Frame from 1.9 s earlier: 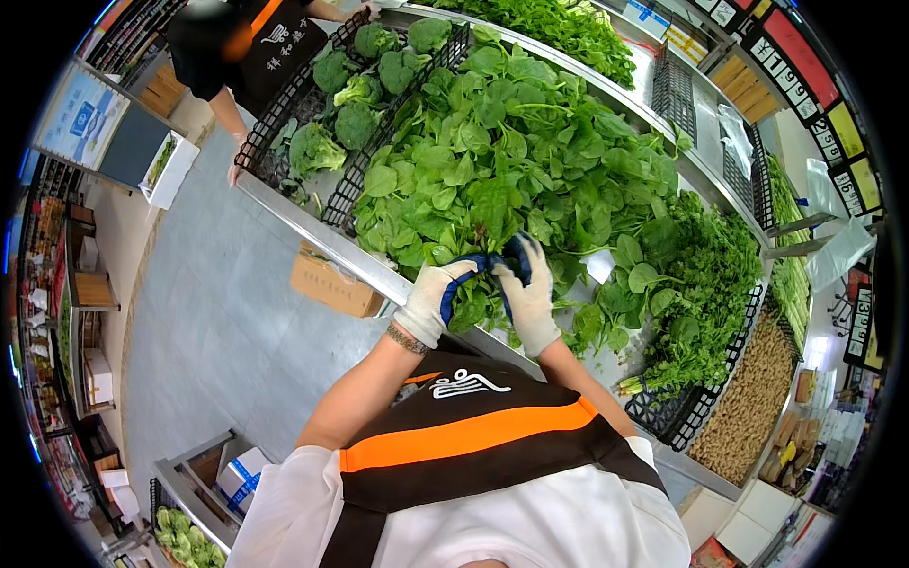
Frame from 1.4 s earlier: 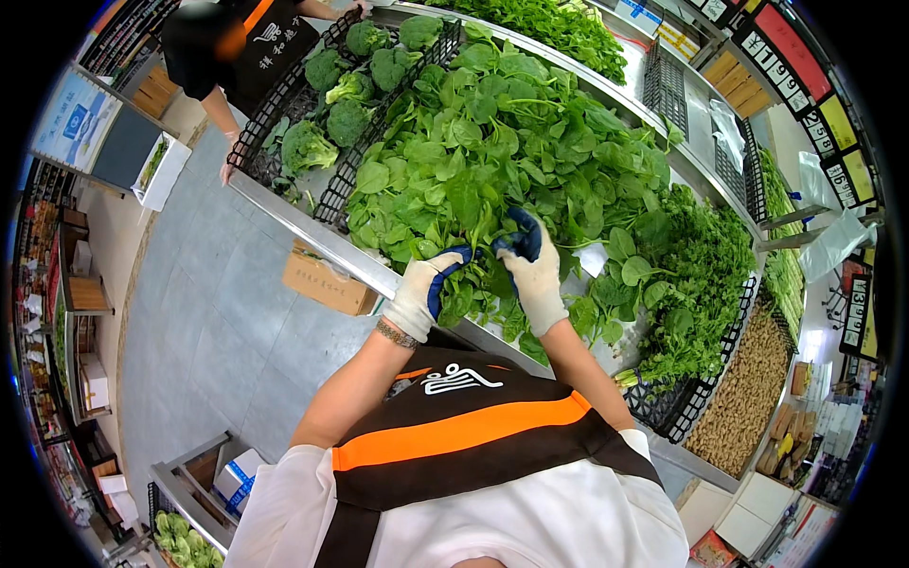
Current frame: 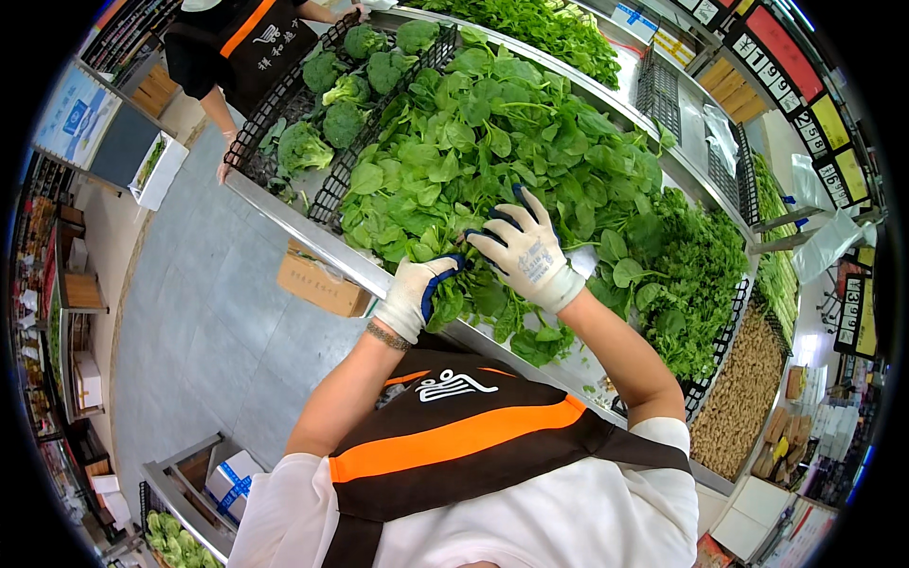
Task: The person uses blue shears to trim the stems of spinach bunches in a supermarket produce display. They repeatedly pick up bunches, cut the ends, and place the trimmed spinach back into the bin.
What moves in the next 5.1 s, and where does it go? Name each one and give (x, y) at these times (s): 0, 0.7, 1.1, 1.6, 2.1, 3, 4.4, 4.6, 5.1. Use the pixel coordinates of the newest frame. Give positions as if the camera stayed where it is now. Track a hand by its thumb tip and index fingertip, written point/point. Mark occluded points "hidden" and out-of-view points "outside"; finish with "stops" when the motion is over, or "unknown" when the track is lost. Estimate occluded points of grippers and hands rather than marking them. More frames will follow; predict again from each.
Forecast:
handful of wilted leafy greens: (452, 284) (452, 281) (409, 276) (394, 284) (408, 269) (460, 224) (417, 253) (412, 259) (396, 250)
large-leaf spinach sprig: (625, 273) (625, 273) (625, 273) (625, 273) (625, 273) (625, 273) (605, 251) (590, 269) (590, 269)
left hand: (456, 259)/(458, 244) (455, 260)/(462, 253) (400, 266)/(414, 268) (380, 278)/(396, 272) (395, 266)/(407, 261) (458, 213)/(469, 205) (403, 237)/(424, 241) (396, 238)/(419, 241) (379, 235)/(404, 234)
right hand: (495, 256)/(475, 235) (472, 260)/(481, 245) (581, 235)/(594, 224) (542, 171)/(543, 165) (554, 166)/(550, 160) (492, 219)/(502, 205) (580, 274)/(589, 249) (522, 316)/(527, 280) (632, 270)/(625, 269)

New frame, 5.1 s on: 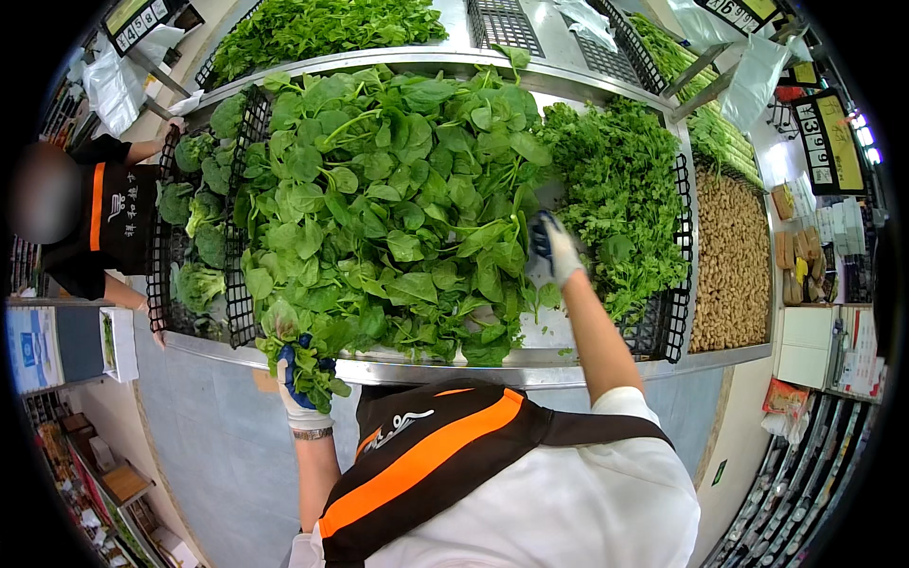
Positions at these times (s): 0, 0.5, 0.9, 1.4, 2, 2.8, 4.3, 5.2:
handful of wilted leafy greens: (303, 355) (291, 374) (304, 369) (365, 334) (379, 336) (364, 343) (298, 414) (259, 469)
long-stemmed spinach sprig: hidden (510, 176) (514, 177) (431, 215) (328, 292) hidden hidden hidden
left hand: (281, 353)/(300, 336) (265, 371)/(286, 354) (273, 368)/(291, 350) (331, 349)/(346, 334) (348, 352)/(353, 334) (346, 347)/(343, 324) (262, 434)/(267, 420) (219, 499)/(221, 488)
right hand: (542, 216)/(537, 216) (518, 189)/(525, 191) (518, 196)/(521, 194) (468, 257)/(462, 258) (389, 355)/(373, 344) (366, 326)/(356, 311) (404, 371)/(406, 358) (312, 334)/(315, 347)

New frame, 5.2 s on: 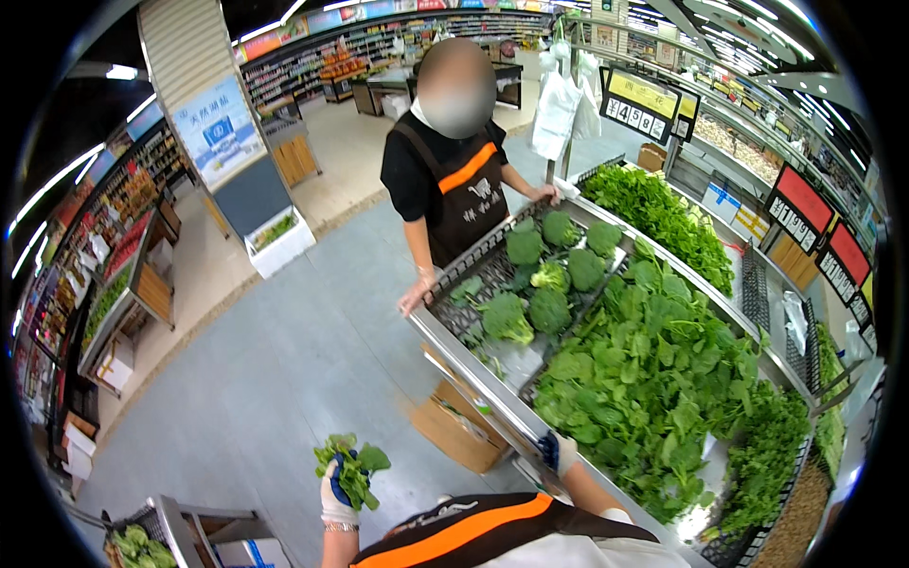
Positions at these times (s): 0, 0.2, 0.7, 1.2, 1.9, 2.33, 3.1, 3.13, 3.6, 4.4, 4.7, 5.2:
handful of wilted leafy greens: (351, 466) (328, 468) (323, 423) (304, 344) (252, 247) (261, 231) (261, 231) (261, 231) (261, 231) hidden hidden hidden
left hand: (334, 457)/(348, 453) (305, 454)/(320, 452) (300, 394)/(313, 393) (275, 303)/(284, 302) (231, 220)/(235, 219) (250, 246)/(249, 247) (314, 358)/(331, 355) (295, 373)/(313, 373) (163, 489)/(162, 504) (581, 528)/(600, 525) (632, 477)/(651, 459) (605, 500)/(602, 487)
right hand: (550, 427)/(545, 437) (547, 431)/(541, 438) (559, 435)/(557, 440) (568, 444)/(572, 452) (395, 246)/(406, 249) (371, 241)/(383, 246) (316, 513)/(318, 522) (310, 519)/(312, 526) (318, 547)/(317, 548) outside (691, 511)/(697, 511) (693, 492)/(697, 482)

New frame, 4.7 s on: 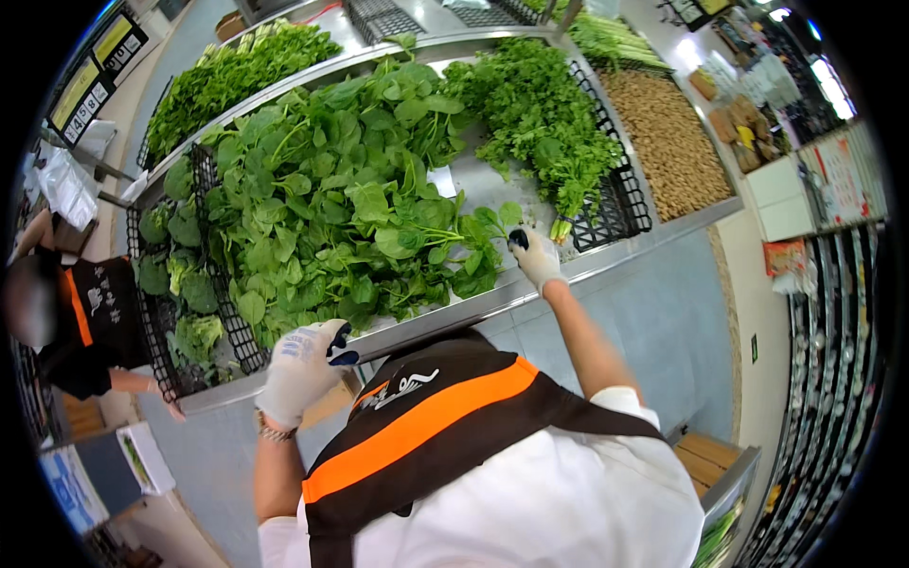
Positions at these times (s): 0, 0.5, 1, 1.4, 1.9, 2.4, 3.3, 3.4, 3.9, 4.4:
left hand: (350, 361)/(345, 327) (386, 370)/(371, 362) (387, 353)/(367, 347) (413, 295)/(403, 284) (400, 286)/(403, 270) (386, 289)/(393, 277) (368, 296)/(376, 285) (367, 295)/(374, 284) (374, 289)/(379, 277) (371, 290)/(379, 277)
right hand: (512, 245)/(521, 236) (488, 232)/(484, 216) (451, 152)/(461, 144) (461, 169)/(456, 170) (436, 129)/(438, 111) (439, 149)/(430, 144) (414, 101)/(409, 96) (417, 95)/(411, 89) (460, 104)/(457, 103) (440, 100)/(440, 98)

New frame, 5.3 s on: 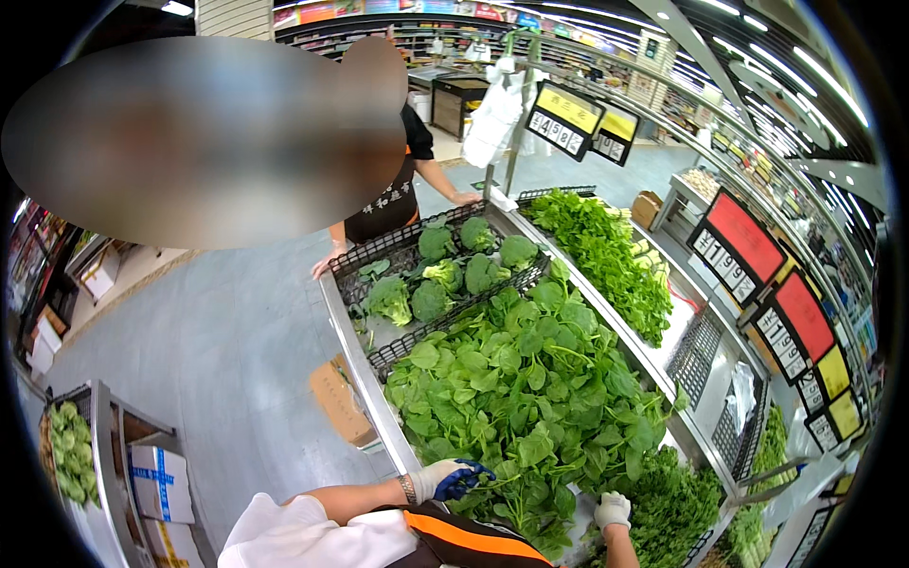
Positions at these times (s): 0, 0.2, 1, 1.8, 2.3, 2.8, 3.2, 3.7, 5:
clump of spinach leaves: hidden hidden (647, 435) (647, 424) (656, 396) (589, 466) hidden hidden hidden
broad-leaf spinach stalk: hidden hidden hidden hidden hidden hidden (595, 482) (599, 470) (554, 513)
left hand: (475, 477)/(482, 477) (456, 501)/(465, 488) (444, 474)/(451, 473) (416, 493)/(422, 490) (440, 475)/(452, 480) (425, 470)/(437, 474) (401, 463)/(420, 464) (378, 477)/(392, 473) (508, 482)/(517, 482)
right hand: (597, 504)/(603, 498) (623, 512)/(627, 505) (564, 518)/(592, 498) (638, 423)/(638, 432) (653, 432)/(682, 404) (514, 540)/(532, 525) (584, 498)/(610, 483) (609, 477)/(615, 462) (590, 520)/(585, 497)

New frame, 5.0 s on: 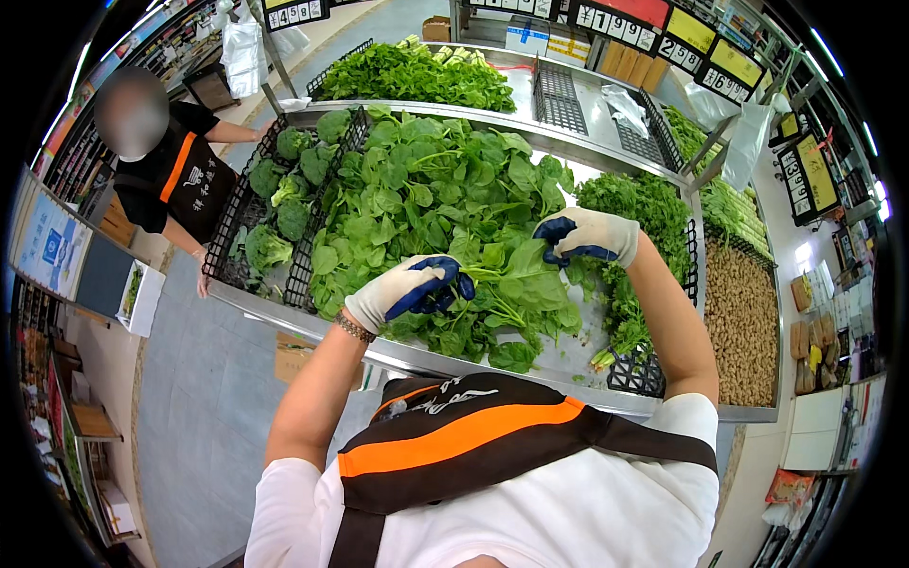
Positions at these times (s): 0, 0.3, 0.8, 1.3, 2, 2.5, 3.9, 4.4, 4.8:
broad-leaf spinach stalk: (520, 270) (513, 277) (469, 294) (467, 276) hidden hidden hidden hidden hidden
small bunch of dark spinach: hidden hidden hidden hidden hidden (527, 173) (527, 173) (498, 158) (526, 156)
left hand: (451, 273)/(463, 271) (450, 272)/(460, 269) (445, 287)/(449, 295) (452, 288)/(440, 284) (394, 311)/(410, 313) (406, 290)/(415, 292) (406, 284)/(413, 280) (390, 300)/(399, 301) (394, 278)/(401, 276)
right hand: (557, 251)/(535, 239) (513, 239)/(508, 196) (467, 286)/(465, 283) (480, 286)/(477, 285) (569, 187)/(572, 187) (560, 181)/(562, 177) (671, 89)/(681, 89) (500, 174)/(518, 142) (544, 165)/(552, 133)

